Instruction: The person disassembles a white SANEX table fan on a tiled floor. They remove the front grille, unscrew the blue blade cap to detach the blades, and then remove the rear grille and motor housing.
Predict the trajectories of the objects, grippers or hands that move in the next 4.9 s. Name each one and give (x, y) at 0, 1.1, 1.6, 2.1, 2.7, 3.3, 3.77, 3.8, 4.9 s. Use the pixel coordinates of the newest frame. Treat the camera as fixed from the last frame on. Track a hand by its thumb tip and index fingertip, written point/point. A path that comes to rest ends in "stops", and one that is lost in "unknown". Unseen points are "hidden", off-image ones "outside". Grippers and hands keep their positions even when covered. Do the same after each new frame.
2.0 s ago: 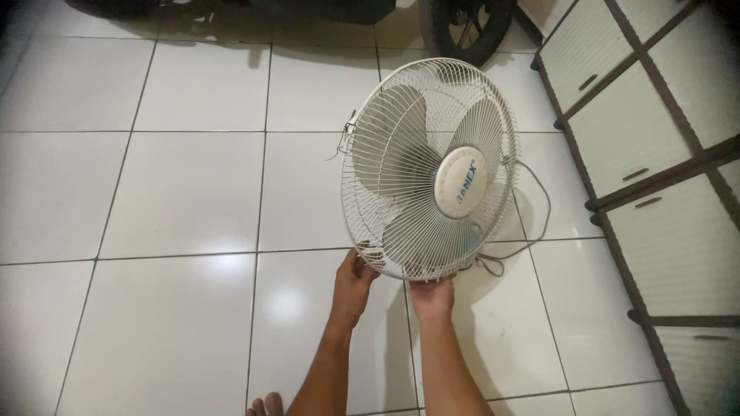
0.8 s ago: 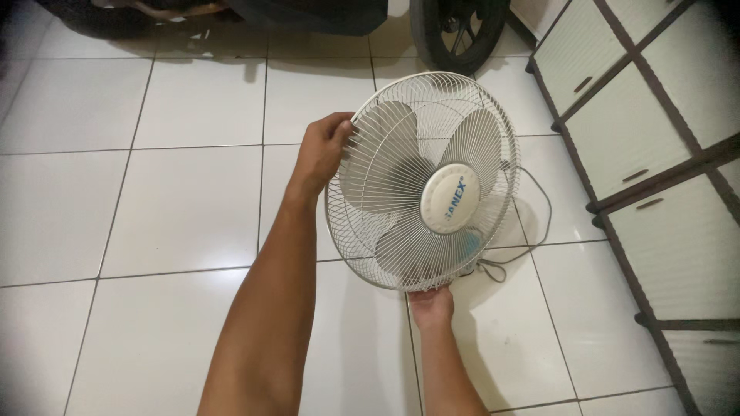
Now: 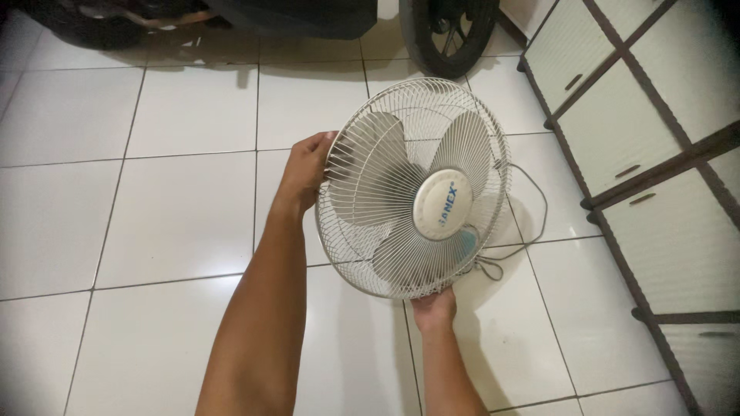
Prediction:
white wire front grille with SANEX badge: (423, 192) (414, 207) (419, 212) (429, 213) (447, 235) (424, 208) (374, 183) (369, 180) (233, 165)
thin white grille retaining ring: (412, 188) (404, 199) (404, 204) (402, 216) (376, 249) (378, 269) stops
left hand: (333, 134)/(346, 138) (333, 148)/(345, 139) (332, 149)/(343, 143) (318, 154)/(329, 152) (298, 194)/(310, 197) (294, 224)/(303, 232) (237, 191)/(270, 199) (230, 190)/(266, 197) (170, 251)/(170, 252)
right hand: (446, 279)/(437, 266) (370, 100)/(378, 104) (376, 111)/(396, 125) (418, 111)/(443, 131) (472, 117)/(499, 147) (513, 80)/(526, 124) (515, 92)/(507, 122) (513, 93)/(503, 122) (373, 148)/(362, 182)

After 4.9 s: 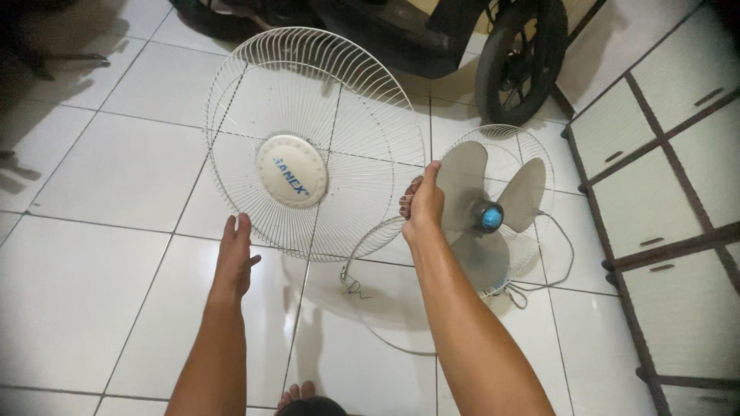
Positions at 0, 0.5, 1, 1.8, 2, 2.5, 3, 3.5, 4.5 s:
white wire front grille with SANEX badge: (310, 153) (249, 178) (206, 206) (162, 259) (159, 270) (166, 293) (166, 297) (166, 291) (166, 291)
left hand: (242, 214)/(233, 218) (212, 238)/(194, 244) (167, 268)/(137, 276) (92, 320)/(92, 342) (96, 334)/(96, 352) (111, 349)/(105, 369) (120, 354)/(106, 381) (125, 336)/(89, 361) (305, 212)/(282, 186)
right hand: (438, 162)/(420, 190) (363, 168)/(351, 196) (314, 191)/(303, 215) (270, 229)/(258, 249) (258, 239)/(248, 255) (234, 271)/(255, 267) (236, 294)/(254, 273) (236, 295)/(250, 273) (325, 227)/(335, 208)

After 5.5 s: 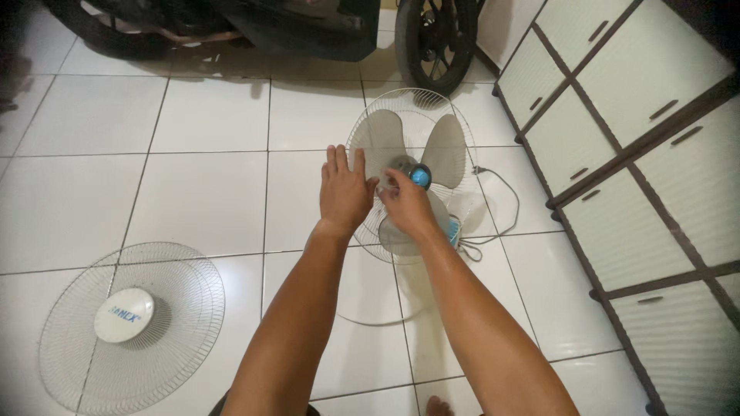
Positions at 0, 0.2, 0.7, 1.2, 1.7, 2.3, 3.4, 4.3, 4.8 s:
left hand: (376, 180)/(357, 149) (388, 184)/(375, 151) (395, 195)/(401, 155) (397, 182)/(408, 151) (401, 175)/(408, 151) (401, 173)/(408, 151) (401, 177)/(409, 154) (401, 180)/(403, 163) (398, 176)/(399, 158)
right hand: (380, 192)/(387, 172) (398, 190)/(404, 171) (419, 187)/(430, 170) (414, 181)/(425, 166) (411, 177)/(423, 168) (408, 175)/(420, 168) (408, 174)/(419, 180) (411, 174)/(418, 189) (426, 168)/(432, 165)

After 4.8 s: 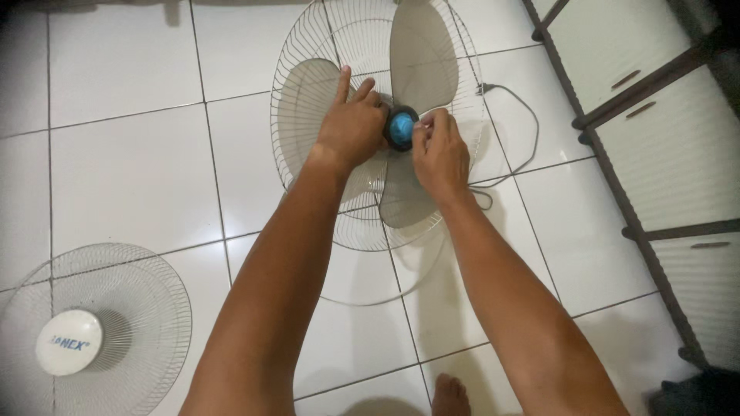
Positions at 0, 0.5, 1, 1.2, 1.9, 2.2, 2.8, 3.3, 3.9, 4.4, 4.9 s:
blue blade cap: (401, 127) (400, 135) (397, 136) (396, 137) (398, 136) (395, 137) stops
left hand: (380, 144)/(380, 118) (381, 132)/(379, 118) (375, 126)/(379, 119) stops
right hand: (418, 130)/(425, 124) (399, 147)/(405, 121) (409, 116)/(419, 149) (404, 127)/(415, 128) (393, 138)/(413, 138) (397, 135)/(413, 131) (394, 133)/(412, 148) (397, 157)/(393, 125) (396, 156)/(402, 127) (393, 138)/(410, 140) (397, 158)/(394, 126)

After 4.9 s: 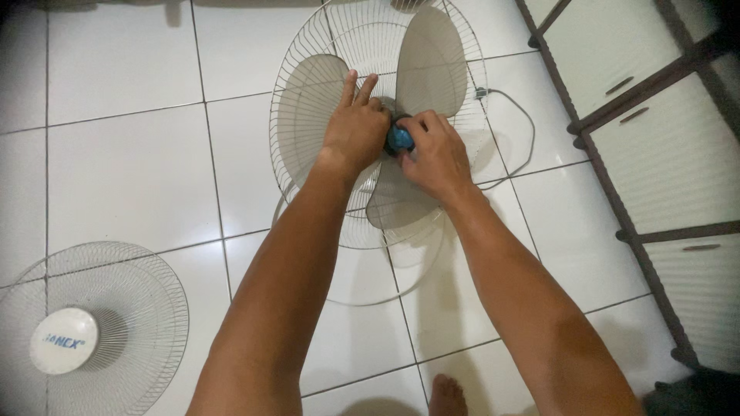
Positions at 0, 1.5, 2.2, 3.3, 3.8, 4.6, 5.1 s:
blue blade cap: (400, 138) (399, 139) (399, 138) (404, 140) (402, 141) (397, 142) (303, 149)
grey three-blade fan propeller: (394, 131) (393, 133) (393, 132) (398, 133) (396, 135) (411, 143) (411, 143)
left hand: (378, 126)/(378, 118) (381, 130)/(378, 120) (385, 136)/(381, 117) (382, 134)/(383, 118) (382, 134)/(382, 118) (380, 150)/(389, 119) (304, 168)/(291, 128)
right hand: (403, 156)/(402, 123) (398, 158)/(400, 123) (397, 154)/(405, 125) (404, 152)/(421, 148) (402, 156)/(413, 132) (387, 156)/(395, 123) (298, 171)/(295, 132)

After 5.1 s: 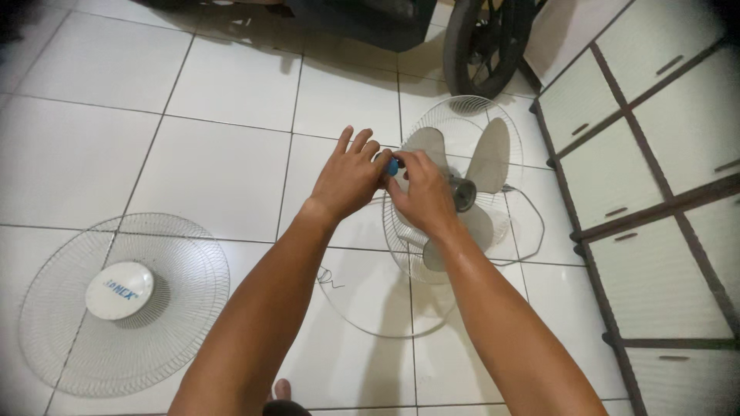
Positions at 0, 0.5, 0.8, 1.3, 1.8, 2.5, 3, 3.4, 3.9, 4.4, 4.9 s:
blue blade cap: (392, 166) (298, 173) (271, 194) (256, 218) (249, 221) (250, 220) (252, 219) hidden hidden hidden (282, 251)
left hand: (386, 181)/(387, 152) (299, 185)/(296, 168) (272, 212)/(268, 182) (252, 233)/(249, 208) (244, 232)/(243, 212) (252, 238)/(249, 223) (256, 237)/(252, 221) (255, 229)/(253, 207) (272, 202)/(272, 175) (336, 185)/(339, 152) (404, 199)/(419, 171)
right hand: (385, 180)/(393, 153) (305, 185)/(305, 161) (274, 204)/(278, 186) (252, 226)/(254, 208) (250, 229)/(250, 213) (256, 226)/(254, 215) (260, 227)/(257, 213) (261, 218)/(260, 200) (281, 198)/(283, 176) (343, 189)/(347, 163) (417, 201)/(427, 177)

